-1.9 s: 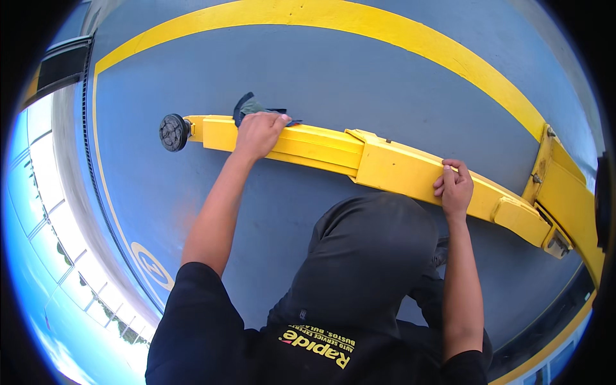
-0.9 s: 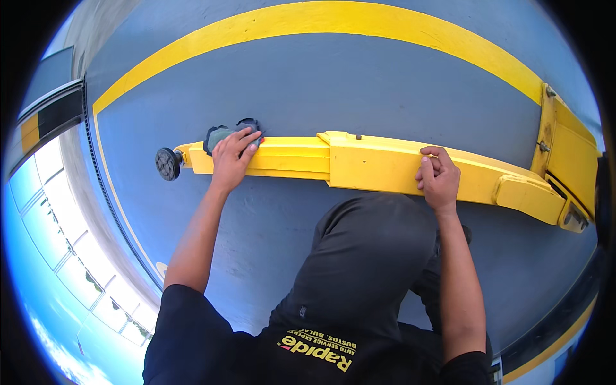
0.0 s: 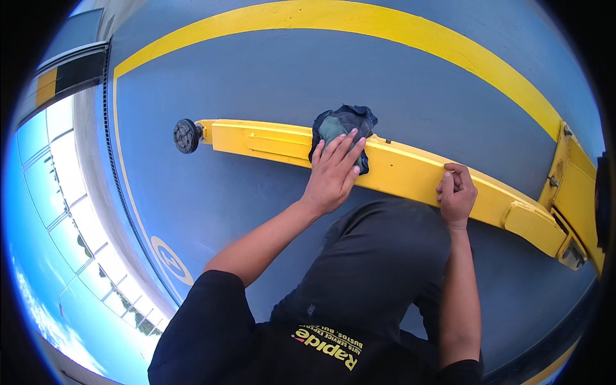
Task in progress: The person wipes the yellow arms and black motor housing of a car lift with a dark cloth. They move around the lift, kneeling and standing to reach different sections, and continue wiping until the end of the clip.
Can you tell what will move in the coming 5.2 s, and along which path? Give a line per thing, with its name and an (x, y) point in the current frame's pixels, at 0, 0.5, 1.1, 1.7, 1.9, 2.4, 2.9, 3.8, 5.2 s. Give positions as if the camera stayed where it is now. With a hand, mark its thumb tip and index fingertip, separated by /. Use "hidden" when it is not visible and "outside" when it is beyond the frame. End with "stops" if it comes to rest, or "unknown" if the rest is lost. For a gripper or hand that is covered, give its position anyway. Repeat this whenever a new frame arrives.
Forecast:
dark cleaning cloth: (342, 133) (223, 135) (234, 136) (261, 132) (329, 141) (220, 120) (221, 133) (343, 143) (502, 303)
yellow telescopic lift arm: (371, 162) (371, 162) (371, 162) (371, 162) (371, 162) (371, 162) (359, 155) (405, 167) (499, 206)
left hand: (356, 166)/(361, 141) (244, 145)/(231, 130) (250, 141)/(230, 136) (284, 150)/(278, 131) (355, 174)/(354, 150) (221, 122)/(212, 113) (217, 120)/(218, 122) (338, 156)/(336, 131) (503, 307)/(506, 291)
right hand: (449, 173)/(446, 168) (452, 172)/(450, 166) (452, 173)/(450, 166) (445, 173)/(444, 169) (446, 172)/(444, 168) (445, 172)/(444, 169) (438, 174)/(439, 171) (433, 175)/(436, 172) (466, 376)/(465, 365)

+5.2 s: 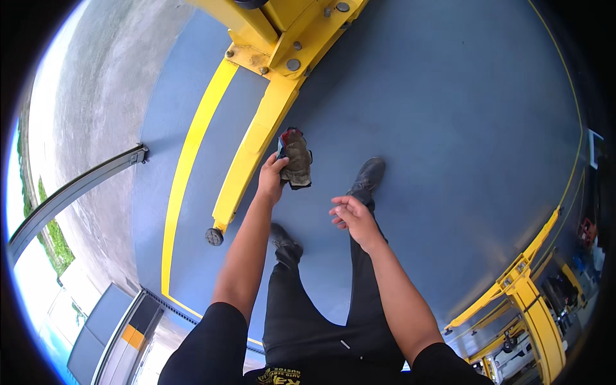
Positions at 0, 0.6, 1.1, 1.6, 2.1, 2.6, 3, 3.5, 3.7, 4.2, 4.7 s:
dark cleaning cloth: (295, 159) (269, 73) (274, 83) (346, 64) (277, 76) (314, 47) (297, 46) (338, 19) (331, 6) stops
left hand: (286, 165)/(288, 155) (278, 85)/(268, 70) (291, 92)/(271, 79) (329, 75)/(325, 65) (303, 80)/(282, 69) (339, 61)/(323, 44) (316, 63)/(304, 45) (351, 20)/(333, 12) (347, 14)/(326, 9) (345, 23)/(331, 7) (338, 21)/(336, 8)
right hand: (341, 209)/(336, 205) (411, 193)/(404, 192) (374, 151)/(364, 149) (392, 133)/(382, 137) (396, 136)/(385, 141) (393, 140)/(383, 145) (393, 135)/(381, 137) (395, 124)/(382, 127) stops

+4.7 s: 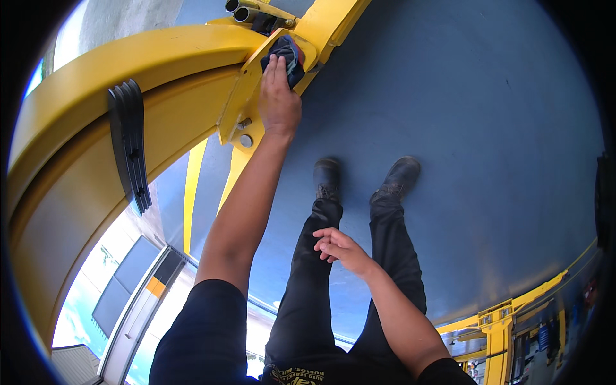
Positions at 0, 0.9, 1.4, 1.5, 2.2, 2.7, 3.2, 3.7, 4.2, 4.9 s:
dark cleaning cloth: (285, 60) (306, 82) (399, 136) (431, 105) (313, 33) (318, 19) outside outside outside outside
left hand: (290, 83)/(287, 59) (304, 105)/(319, 82) (376, 145)/(382, 125) (402, 111)/(418, 95) (326, 95)/(327, 95) (323, 45)/(320, 40) (325, 10)/(318, 12) (327, 14)/(322, 16) (321, 9)/(321, 16) (318, 9)/(318, 17)
right hand: (322, 244)/(315, 236) (331, 240)/(324, 231) (488, 176)/(475, 159) (501, 108)/(485, 99) (310, 56)/(313, 49) (317, 33)/(301, 25) outside outside outside outside

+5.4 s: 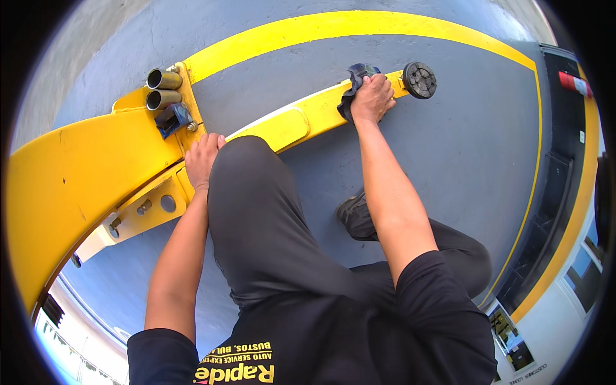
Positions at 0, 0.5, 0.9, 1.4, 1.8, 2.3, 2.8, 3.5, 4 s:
dark cleaning cloth: (360, 89) (347, 104) (390, 99) (351, 106) (381, 114) (334, 115) (331, 106) (246, 147) (338, 86)
left hand: (222, 138)/(217, 144) (221, 140)/(217, 145) (223, 137)/(219, 143) (223, 137)/(219, 142) (225, 136)/(220, 141) (224, 138)/(219, 144) (225, 140)/(221, 145) (221, 148)/(214, 126) (215, 146)/(212, 133)
right hand: (360, 79)/(367, 83) (341, 102)/(356, 109) (386, 101)/(398, 99) (362, 103)/(370, 112) (395, 123)/(383, 123) (342, 100)/(363, 122) (313, 112)/(324, 106) (217, 152)/(222, 152) (333, 84)/(340, 83)

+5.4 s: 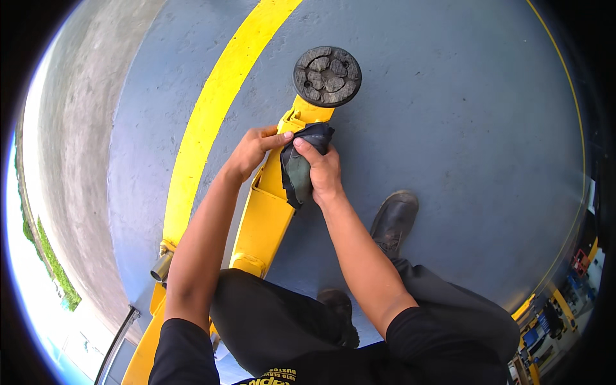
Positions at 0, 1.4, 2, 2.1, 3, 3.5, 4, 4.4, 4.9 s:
dark cleaning cloth: (302, 162) (361, 27) (344, 25) (339, 44) (355, 21) (342, 113) (367, 57) (349, 31) (287, 158)
left hand: (291, 135)/(293, 136) (278, 132)/(276, 129) (248, 116)/(253, 114) (243, 114)/(251, 111) (219, 113)/(234, 112) (227, 111)/(239, 110) (241, 119)/(251, 116) (242, 121)/(248, 119) (260, 130)/(260, 126)
right hand: (299, 140)/(300, 134) (349, 6)/outside (328, 21)/outside (328, 40)/(353, 10) (347, 34)/(376, 17) (337, 127)/(351, 120) (352, 57)/(379, 64) (338, 44)/(366, 21) (286, 187)/(301, 152)

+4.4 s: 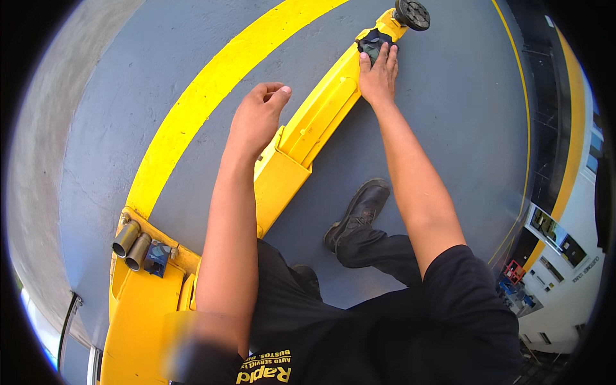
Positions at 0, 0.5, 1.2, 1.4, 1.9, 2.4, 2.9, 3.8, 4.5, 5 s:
dark cleaning cloth: (373, 46) (299, 135) (359, 45) (359, 43) (373, 41) (363, 61) (303, 132) (322, 151) (355, 92) (388, 65)
yellow telescopic lift arm: (293, 159) (293, 159) (293, 159) (293, 159) (293, 159) (288, 158) (278, 169) (294, 140) (297, 140) (314, 128)
left hand: (286, 90)/(277, 91) (288, 103)/(278, 100) (189, 210)/(183, 206) (209, 260)/(201, 249) (207, 254)/(202, 254) (205, 253)/(206, 255) (203, 254)/(205, 257) (199, 171)/(201, 165) (351, 56)/(342, 60) (374, 20)/(358, 24)
right hand: (362, 54)/(388, 43) (291, 161)/(312, 132) (368, 25)/(382, 24) (369, 24)/(382, 23) (374, 19)/(388, 21) (367, 39)/(382, 42) (305, 113)/(322, 110) (323, 121)/(320, 121) (369, 68)/(365, 66) (403, 47)/(394, 51)

